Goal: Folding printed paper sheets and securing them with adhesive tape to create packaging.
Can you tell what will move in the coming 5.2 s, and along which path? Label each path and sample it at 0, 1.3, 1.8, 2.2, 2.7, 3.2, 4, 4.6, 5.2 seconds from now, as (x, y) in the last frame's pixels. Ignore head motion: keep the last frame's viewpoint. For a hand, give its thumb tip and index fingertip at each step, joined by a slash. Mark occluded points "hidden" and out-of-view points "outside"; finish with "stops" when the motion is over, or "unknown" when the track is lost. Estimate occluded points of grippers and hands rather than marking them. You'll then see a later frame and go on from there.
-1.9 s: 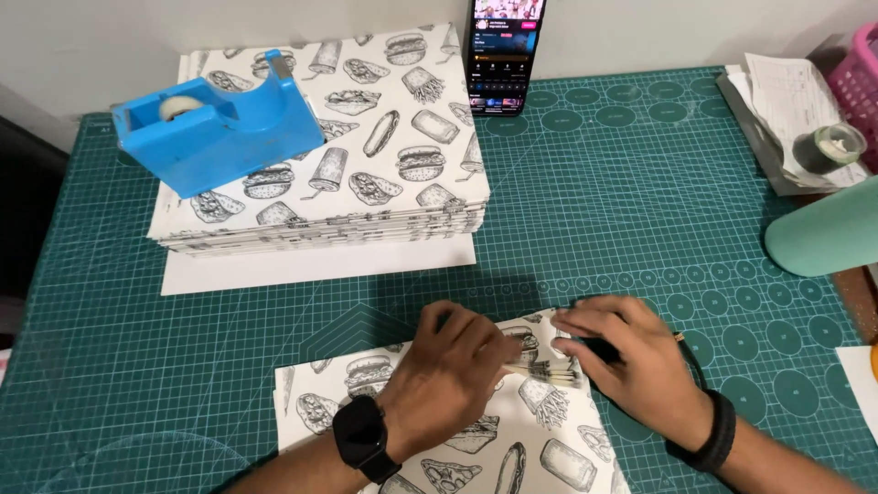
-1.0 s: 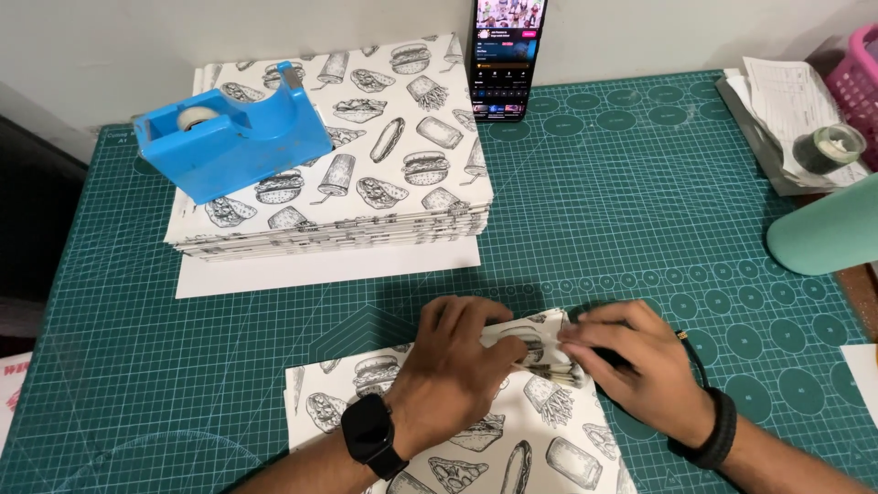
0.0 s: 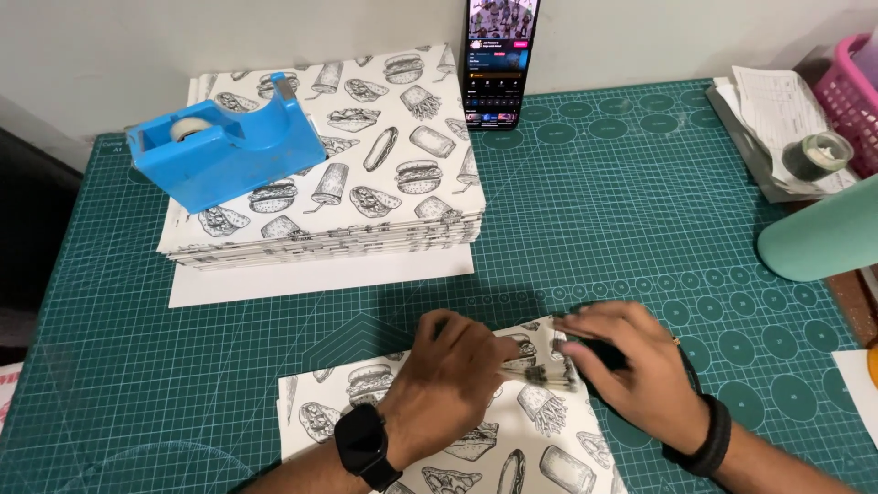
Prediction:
left hand: (491, 353)/(511, 355) (487, 359)/(509, 364) (498, 359)/(510, 363) (499, 360)/(510, 363) (489, 360)/(513, 366) (509, 365)/(509, 360) (495, 359)/(510, 366) (482, 360)/(509, 373) (503, 367)/(513, 364)
right hand: (565, 355)/(567, 326) (554, 358)/(559, 326) (559, 354)/(565, 324) (571, 355)/(575, 331) (573, 353)/(575, 331) (566, 362)/(572, 345) (558, 354)/(564, 324) (553, 358)/(560, 332) (560, 424)/(575, 368)

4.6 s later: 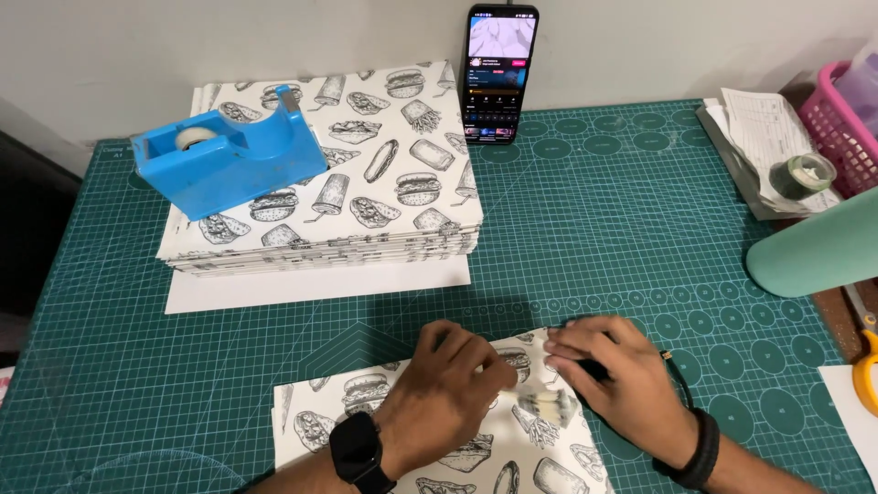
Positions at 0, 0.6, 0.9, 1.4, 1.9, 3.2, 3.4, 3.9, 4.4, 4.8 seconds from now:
bundle of food-print paper sheets: (444, 438) (441, 436) (441, 437) (441, 444) (444, 444) (449, 445) (446, 445) (446, 432) (449, 433) (261, 434)
left hand: (479, 368)/(505, 382) (500, 375)/(509, 372) (513, 391)/(521, 373) (498, 383)/(518, 384) (499, 389)/(519, 384) (515, 403)/(532, 407) (518, 407)/(530, 402) (463, 372)/(459, 348) (442, 360)/(424, 368) (223, 349)/(216, 351)
right hand: (549, 368)/(556, 342) (556, 433)/(571, 377) (556, 406)/(568, 383) (565, 439)/(574, 421) (565, 407)/(549, 403) (575, 444)/(544, 395) (580, 441)/(540, 417) (584, 409)/(549, 406) (595, 401)/(587, 412) (626, 372)/(581, 347)

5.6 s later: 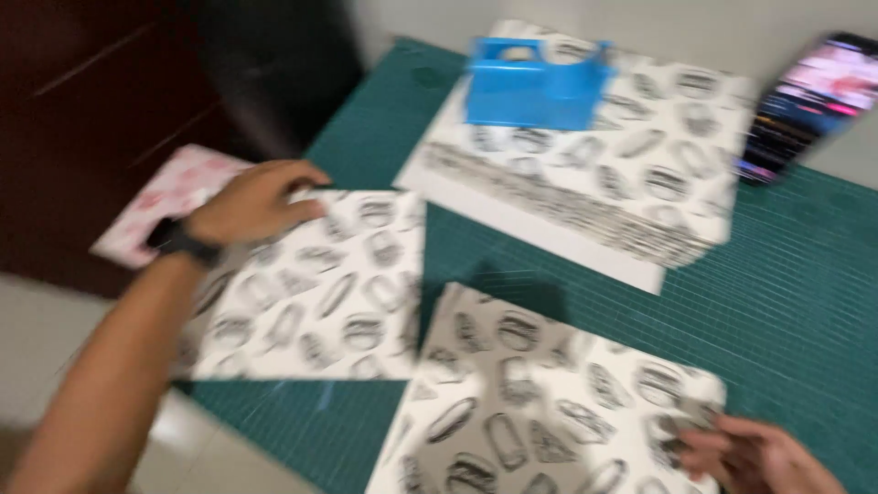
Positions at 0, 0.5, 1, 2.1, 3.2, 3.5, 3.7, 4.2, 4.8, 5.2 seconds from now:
bundle of food-print paper sheets: (302, 288) (394, 225) stops
stack of food-print paper sheets: (542, 419) (542, 419) (544, 426) (541, 426) (556, 400) stops
left hand: (318, 210)/(322, 182) (615, 307)/(596, 315) (644, 367)/(640, 353) (616, 370)/(633, 379) (614, 366)/(634, 377) (616, 367)/(643, 369) (616, 360)/(630, 375) stops
right hand: (758, 449)/(714, 423) (724, 424)/(734, 395) (708, 421)/(724, 393) (704, 418)/(730, 403) (711, 423)/(733, 408) (714, 414)/(730, 394) (706, 420)/(724, 399) (709, 414)/(724, 397) (716, 421)/(734, 403) (708, 413)/(722, 394)

